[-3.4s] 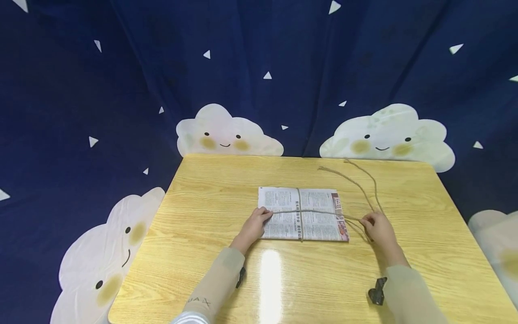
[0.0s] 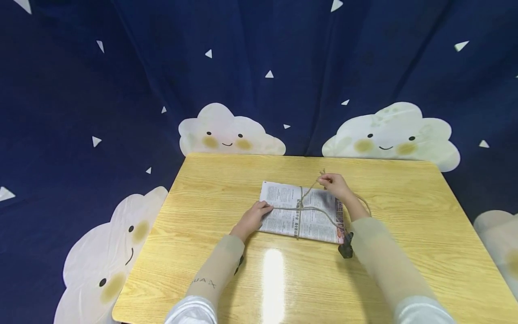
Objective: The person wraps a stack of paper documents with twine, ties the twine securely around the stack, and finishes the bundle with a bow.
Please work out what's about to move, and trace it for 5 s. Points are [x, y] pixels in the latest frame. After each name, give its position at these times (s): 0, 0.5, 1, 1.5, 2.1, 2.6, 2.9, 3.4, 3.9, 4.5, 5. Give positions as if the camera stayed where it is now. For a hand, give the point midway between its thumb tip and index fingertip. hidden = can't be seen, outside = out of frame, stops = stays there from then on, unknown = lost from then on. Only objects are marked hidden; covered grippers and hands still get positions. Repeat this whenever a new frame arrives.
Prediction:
right hand: [321, 178] [314, 176] [310, 173] [314, 176] [304, 187] [298, 196] [296, 199] [298, 201] [301, 192] [293, 199] [297, 208]

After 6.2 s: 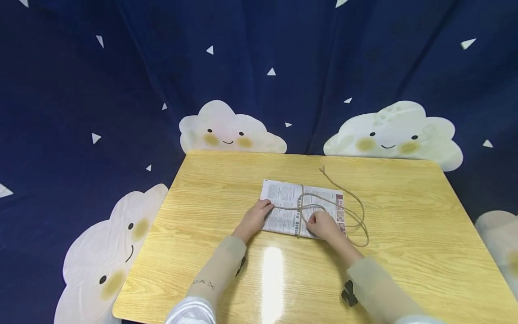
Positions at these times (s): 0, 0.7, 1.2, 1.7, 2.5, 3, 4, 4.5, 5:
left hand: [273, 207] [274, 207] [302, 225] [308, 233] [301, 250] [304, 242] stops
right hand: [311, 225] [318, 231] [369, 218] [364, 218] [367, 192] [358, 196] [339, 192] [331, 193] unknown

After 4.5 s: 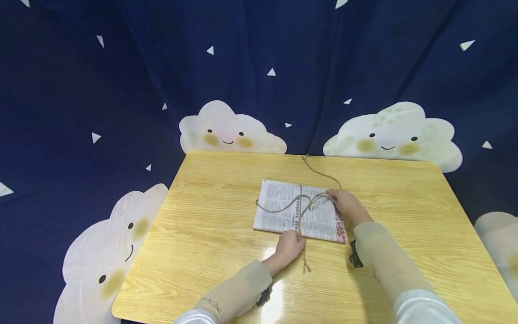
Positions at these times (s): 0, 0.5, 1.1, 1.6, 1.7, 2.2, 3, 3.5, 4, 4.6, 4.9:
left hand: [302, 242] [303, 240] [281, 226] [276, 210] [277, 208] [273, 201] [246, 198] [242, 201] [278, 201] [276, 202] [273, 201]

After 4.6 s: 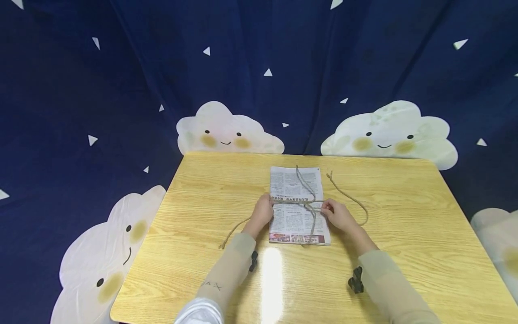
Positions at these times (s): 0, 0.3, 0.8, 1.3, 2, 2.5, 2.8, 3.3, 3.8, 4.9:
left hand: [275, 202] [271, 201] [262, 200] [272, 202] [275, 203] [275, 205] [274, 204] [275, 203] [275, 202] [280, 205]
right hand: [324, 210] [332, 206] [340, 205] [326, 211] [314, 209] [320, 198] [322, 197] [328, 203] [333, 205] [325, 207]

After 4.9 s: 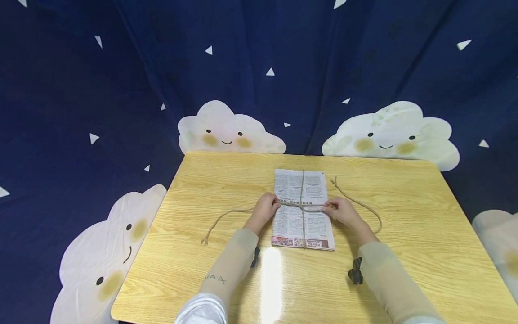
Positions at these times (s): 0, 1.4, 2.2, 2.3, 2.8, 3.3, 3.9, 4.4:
right hand: [326, 208] [330, 210] [357, 208] [368, 212] [381, 208] [374, 181] [319, 188] [314, 185]

